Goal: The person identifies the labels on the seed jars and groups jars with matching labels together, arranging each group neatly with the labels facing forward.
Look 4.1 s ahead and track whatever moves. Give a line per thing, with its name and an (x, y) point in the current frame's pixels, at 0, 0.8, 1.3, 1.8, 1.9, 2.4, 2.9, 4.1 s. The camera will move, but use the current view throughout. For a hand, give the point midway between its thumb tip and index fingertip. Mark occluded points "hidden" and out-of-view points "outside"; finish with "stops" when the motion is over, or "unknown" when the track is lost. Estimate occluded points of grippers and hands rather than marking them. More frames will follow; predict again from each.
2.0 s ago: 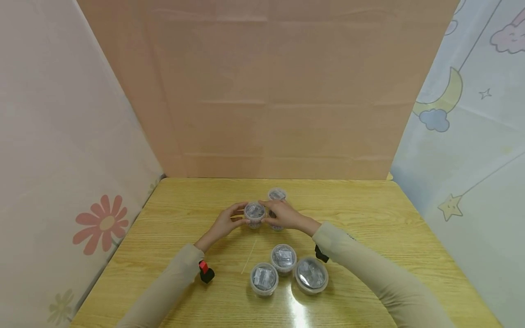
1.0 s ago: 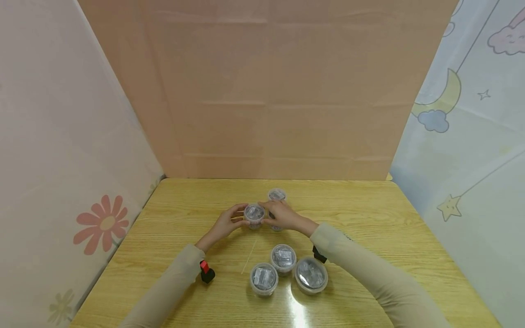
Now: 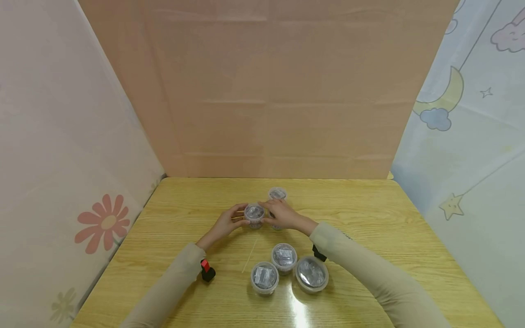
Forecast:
left hand: (252, 215) (250, 213) (250, 211) (251, 211) (252, 211) (255, 212) (261, 215) (271, 223)

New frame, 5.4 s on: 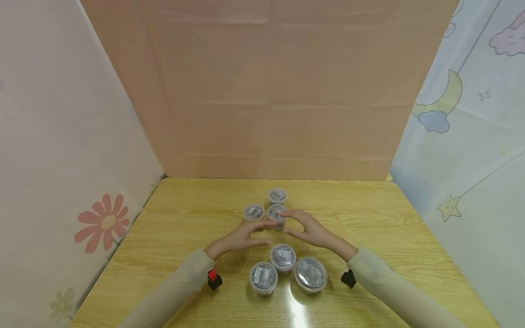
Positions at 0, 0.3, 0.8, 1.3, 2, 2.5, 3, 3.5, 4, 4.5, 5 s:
left hand: (277, 237) (278, 238) (278, 241) (278, 243) (278, 245) (278, 248) (279, 253) (279, 254) (279, 254) (280, 255) (279, 248)
right hand: (286, 225) (287, 226) (288, 229) (288, 232) (288, 237) (290, 242) (289, 249) (287, 256) (287, 258) (287, 259) (287, 253)

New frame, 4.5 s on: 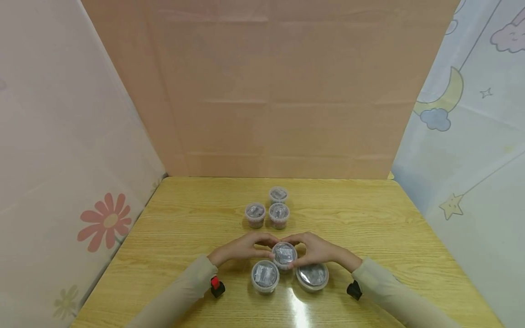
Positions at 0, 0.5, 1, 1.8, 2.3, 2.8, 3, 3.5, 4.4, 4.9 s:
clear seed jar with purple label: (284, 256) (284, 251) (284, 246) (282, 238) (280, 236) (280, 234) stops
left hand: (281, 254) (281, 247) (281, 242) (282, 237) (281, 235) (279, 233) (280, 232) (281, 231) (281, 230) (281, 227)
right hand: (288, 258) (289, 252) (290, 245) (287, 235) (287, 234) (288, 232) (288, 230) (287, 230) (289, 229) (292, 228)

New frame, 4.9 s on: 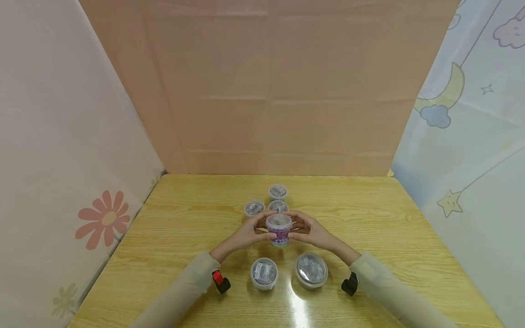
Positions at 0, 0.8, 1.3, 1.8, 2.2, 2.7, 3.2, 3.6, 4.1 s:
clear seed jar with purple label: (279, 230) (282, 228) (284, 225) (286, 222) (288, 220) (290, 218) (292, 216) (294, 215) (297, 213)
left hand: (280, 226) (281, 222) (283, 220) (285, 218) (288, 214) (291, 213) (293, 212) (294, 210) (298, 208)
right hand: (291, 226) (294, 225) (296, 222) (298, 220) (301, 217) (303, 215) (306, 214) (307, 212) (310, 210)

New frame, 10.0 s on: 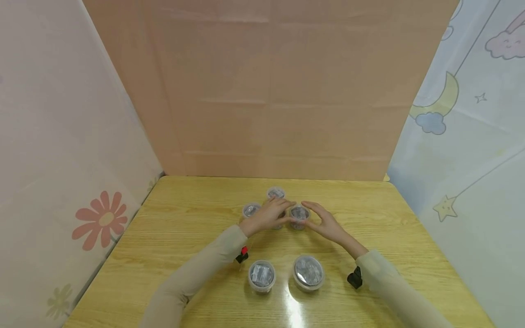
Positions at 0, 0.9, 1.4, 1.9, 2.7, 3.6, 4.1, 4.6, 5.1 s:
left hand: (300, 213) (293, 216) (290, 219) (286, 222) (281, 225) (280, 227) (276, 231) (272, 234) (271, 239)
right hand: (308, 215) (303, 218) (300, 222) (298, 225) (293, 231) (289, 234) (287, 237) (284, 241) (281, 247)

